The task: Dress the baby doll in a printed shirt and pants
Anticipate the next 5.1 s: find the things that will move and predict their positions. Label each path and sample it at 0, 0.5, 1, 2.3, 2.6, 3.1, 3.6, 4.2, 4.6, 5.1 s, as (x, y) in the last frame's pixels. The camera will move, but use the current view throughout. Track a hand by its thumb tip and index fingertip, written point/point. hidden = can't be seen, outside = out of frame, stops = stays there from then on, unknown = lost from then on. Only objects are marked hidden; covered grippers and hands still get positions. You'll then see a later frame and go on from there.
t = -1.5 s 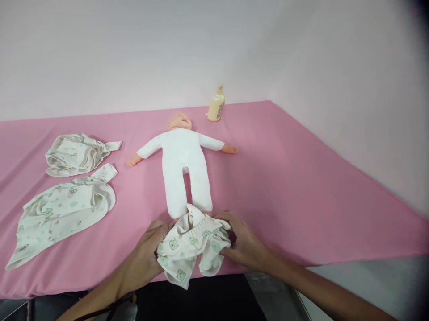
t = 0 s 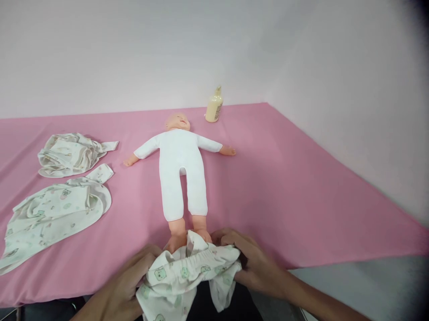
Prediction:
white baby pants with green print: (189, 275) (190, 279) (188, 253) (193, 169) (180, 165) hidden (144, 167) (143, 141) hidden hidden
left hand: (167, 289)/(170, 278) (164, 279)/(158, 274) (114, 242)/(144, 225) (149, 159)/(146, 152) (126, 124)/(120, 131) (85, 115)/(62, 114) (98, 139)/(76, 119) (74, 107)/(55, 100) unknown
right hand: (222, 266)/(223, 258) (226, 277)/(225, 266) (279, 250)/(229, 228) (251, 117)/(263, 126) (227, 126)/(228, 131) (183, 184)/(181, 185) (187, 137)/(208, 133) (206, 77)/(226, 85) unknown

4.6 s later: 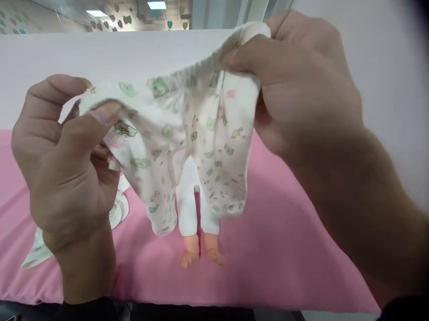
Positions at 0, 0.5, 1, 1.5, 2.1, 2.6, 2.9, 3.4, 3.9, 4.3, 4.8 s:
white baby pants with green print: (184, 129) hidden (204, 118) (186, 159) outside (58, 228) (40, 229) (11, 237) (5, 241) stops
white baby shirt with faint print: (88, 165) (88, 165) (88, 165) (88, 165) (88, 165) (88, 165) (88, 165) (88, 165) (99, 156) (103, 156) (111, 138)
white baby shirt with green print: (44, 243) (44, 243) (44, 243) (44, 243) (44, 243) (44, 243) (44, 243) (63, 214) stops
left hand: (113, 110)/(101, 87) (158, 128)/(165, 107) (211, 170)/(205, 123) (182, 151)/(178, 140) outside (72, 212)/(54, 213) (100, 201)/(90, 186) (80, 205)/(83, 197) (121, 168)/(113, 153) (124, 162)/(122, 158) (93, 120)/(93, 122)

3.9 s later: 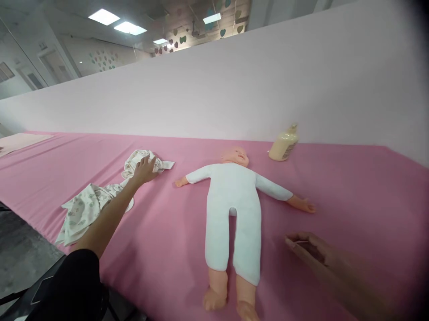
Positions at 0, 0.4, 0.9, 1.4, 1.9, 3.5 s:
white baby shirt with faint print: (141, 164) (144, 162) (153, 147) (136, 135) (166, 118) outside
left hand: (159, 172)/(155, 157) (162, 165)/(161, 162) (144, 129)/(143, 129) (116, 78)/(122, 85) outside (164, 211)/(168, 216)
right hand: (290, 237)/(287, 242) (288, 237)/(287, 242) (289, 236)/(287, 241) (293, 235)/(290, 236) (184, 191)/(199, 157) unknown

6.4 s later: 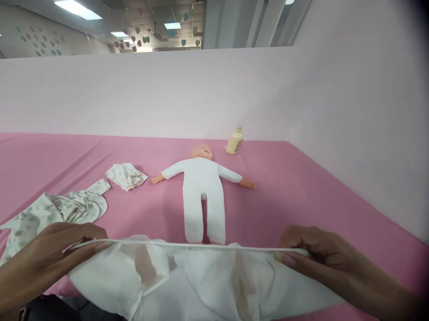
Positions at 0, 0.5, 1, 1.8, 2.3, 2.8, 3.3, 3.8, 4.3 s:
white baby shirt with faint print: (201, 281) (260, 240) (306, 208) (284, 203) (295, 202) stops

